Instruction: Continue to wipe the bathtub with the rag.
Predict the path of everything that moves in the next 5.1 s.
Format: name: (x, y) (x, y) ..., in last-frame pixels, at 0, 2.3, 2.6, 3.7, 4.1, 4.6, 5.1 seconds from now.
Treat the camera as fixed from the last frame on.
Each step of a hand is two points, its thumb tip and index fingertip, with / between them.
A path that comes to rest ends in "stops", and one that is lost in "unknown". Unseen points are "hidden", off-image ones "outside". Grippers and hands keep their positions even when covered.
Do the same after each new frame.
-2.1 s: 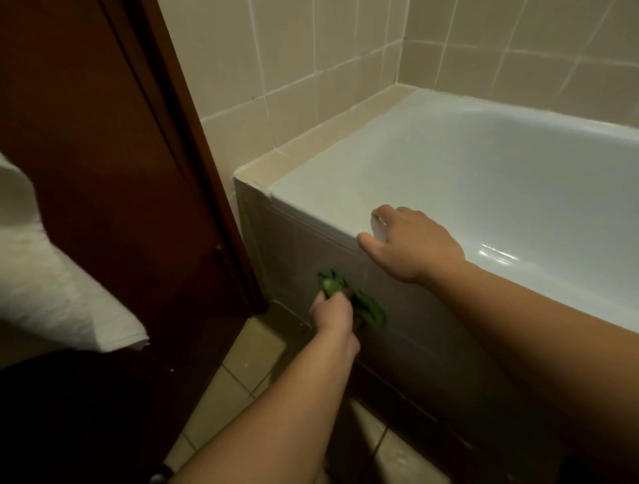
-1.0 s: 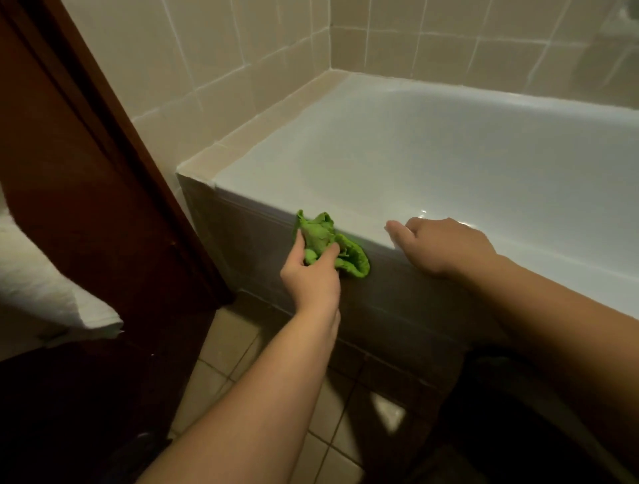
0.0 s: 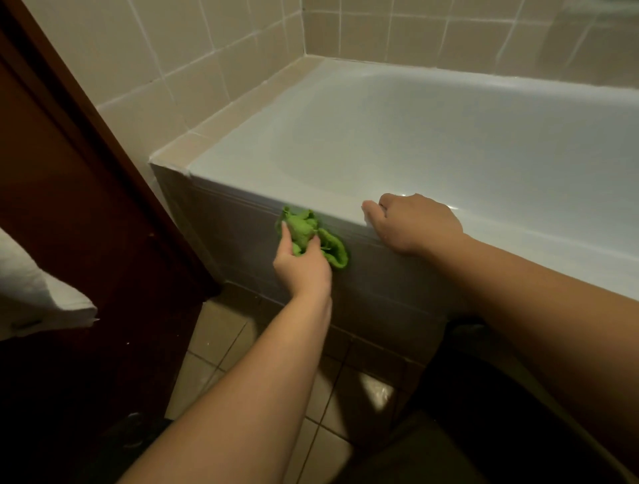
green cleaning rag: (310, 236) (343, 319) (338, 320) (426, 273) (426, 267) (416, 263) (440, 288)
left hand: (320, 238)/(287, 225) (345, 317)/(345, 318) (329, 314)/(328, 313) (439, 278)/(416, 260) (433, 270)/(403, 252) (424, 260)/(389, 243) (438, 295)/(422, 260)
right hand: (374, 200)/(387, 219) (361, 200)/(382, 218) (364, 198)/(382, 213) (445, 215)/(459, 244) (456, 217)/(467, 243) (473, 221)/(479, 243) (488, 223)/(495, 248)

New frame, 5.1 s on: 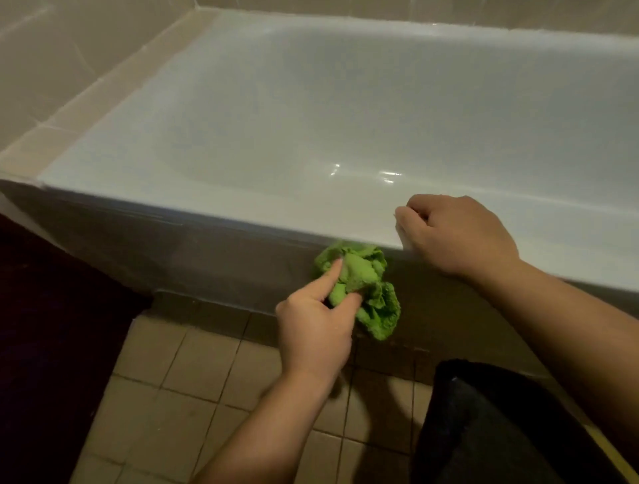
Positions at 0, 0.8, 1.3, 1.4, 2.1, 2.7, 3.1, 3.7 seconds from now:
green cleaning rag: (362, 283) (429, 277) (454, 202) (440, 221) (412, 299) (407, 268) (393, 274) (343, 286)
left hand: (361, 291)/(341, 255) (431, 275)/(389, 253) (395, 236)/(408, 207) (379, 245)/(404, 226) (342, 218)/(346, 203) (356, 206)/(347, 215) (355, 205)/(338, 218) (368, 220)/(354, 215)
right hand: (404, 204)/(415, 230) (448, 296)/(434, 284) (488, 220)/(482, 218) (437, 245)/(451, 246) (408, 274)/(426, 306) (411, 249)/(405, 267) (398, 255)/(398, 271) (340, 268)/(351, 284)

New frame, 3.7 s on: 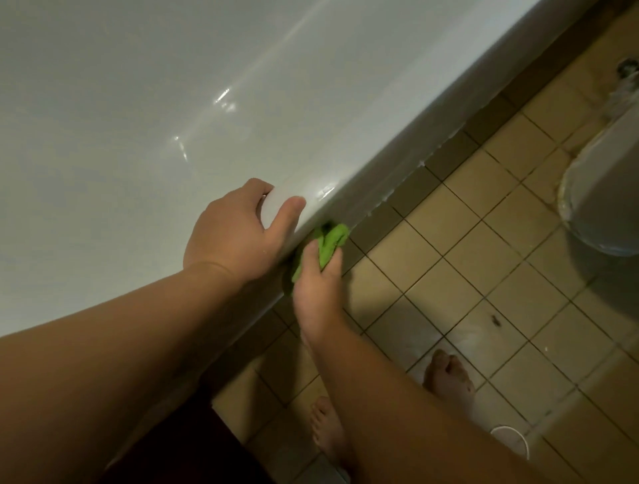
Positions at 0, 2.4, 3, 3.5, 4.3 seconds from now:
green cleaning rag: (326, 245) (396, 192) (384, 179) (389, 169) (505, 44)
left hand: (295, 193)/(272, 193) (362, 177)/(329, 168) (361, 152)/(347, 109) (373, 135)/(340, 124) (414, 92)/(403, 64)
right hand: (312, 240)/(326, 234) (384, 189)/(384, 187) (367, 187)/(389, 180) (368, 181)/(390, 161) (483, 52)/(508, 42)

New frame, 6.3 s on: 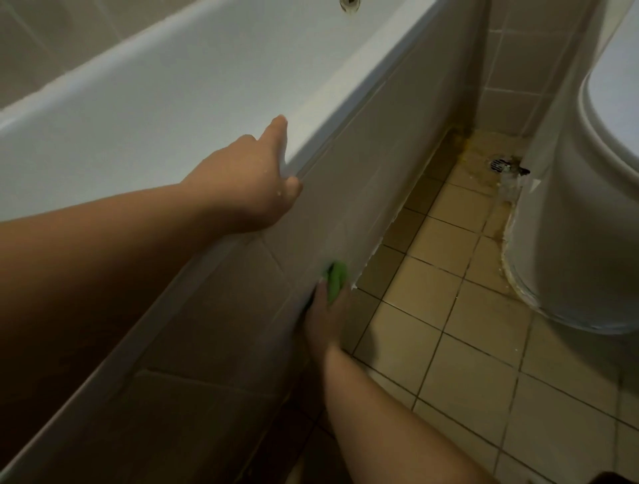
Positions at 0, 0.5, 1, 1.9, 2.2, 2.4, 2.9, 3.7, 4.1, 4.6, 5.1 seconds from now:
green cleaning rag: (334, 280) (338, 295) (342, 297) (379, 207) (374, 234) (389, 169) (383, 148) (361, 98) (386, 72) (428, 30) (432, 34)
left hand: (298, 173)/(278, 112) (302, 165)/(290, 106) (310, 152)/(301, 95) (333, 127)/(326, 72) (336, 121)/(332, 66) (341, 118)/(336, 67) (337, 79)/(340, 65) (329, 73)/(333, 64) (363, 56)/(349, 43) (378, 45)/(367, 19) (390, 34)/(378, 16)
right hand: (320, 277)/(335, 269) (326, 290)/(329, 286) (347, 295)/(335, 295) (386, 203)/(387, 205) (380, 226)/(377, 229) (396, 165)/(401, 168) (387, 141)/(395, 147) (358, 88)/(374, 98) (382, 61)/(396, 72) (422, 17)/(428, 31) (425, 20)/(427, 36)

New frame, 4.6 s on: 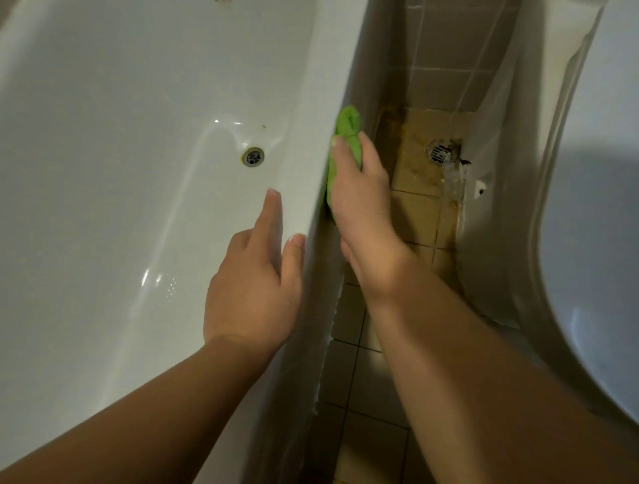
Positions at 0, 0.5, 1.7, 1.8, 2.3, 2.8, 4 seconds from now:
green cleaning rag: (345, 141) (351, 134) (352, 170) (347, 199) (351, 192) (355, 205) (357, 233)
left hand: (294, 235)/(268, 185) (304, 201)/(279, 158) (331, 159)/(297, 106) (333, 155)/(296, 100) (336, 140)/(300, 82) (338, 127)/(302, 67) (346, 94)/(314, 37)
right hand: (336, 139)/(344, 128) (339, 131)/(343, 125) (355, 171)/(359, 167) (351, 202)/(352, 194) (348, 194)/(354, 188) (352, 210)/(357, 208) (353, 233)/(361, 226)

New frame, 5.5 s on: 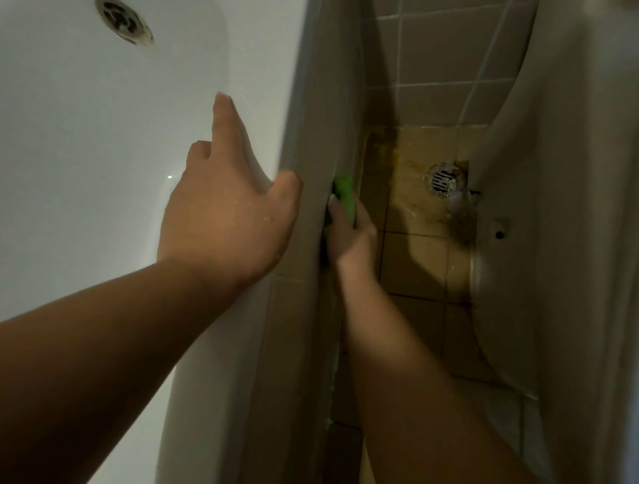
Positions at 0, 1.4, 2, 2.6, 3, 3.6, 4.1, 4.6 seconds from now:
green cleaning rag: (342, 199) (299, 184) (323, 85) (340, 84) (334, 93) (344, 135) (355, 153) (359, 190)
left hand: (287, 161)/(216, 82) (242, 94)/(229, 46) (281, 43)/outside outside outside outside outside outside
right hand: (332, 200)/(337, 192) (296, 196)/(313, 150) (321, 87)/(331, 62) (337, 84)/(341, 68) (334, 100)/(342, 70) (351, 138)/(351, 115) (360, 155)/(363, 153) (355, 185)/(369, 197)

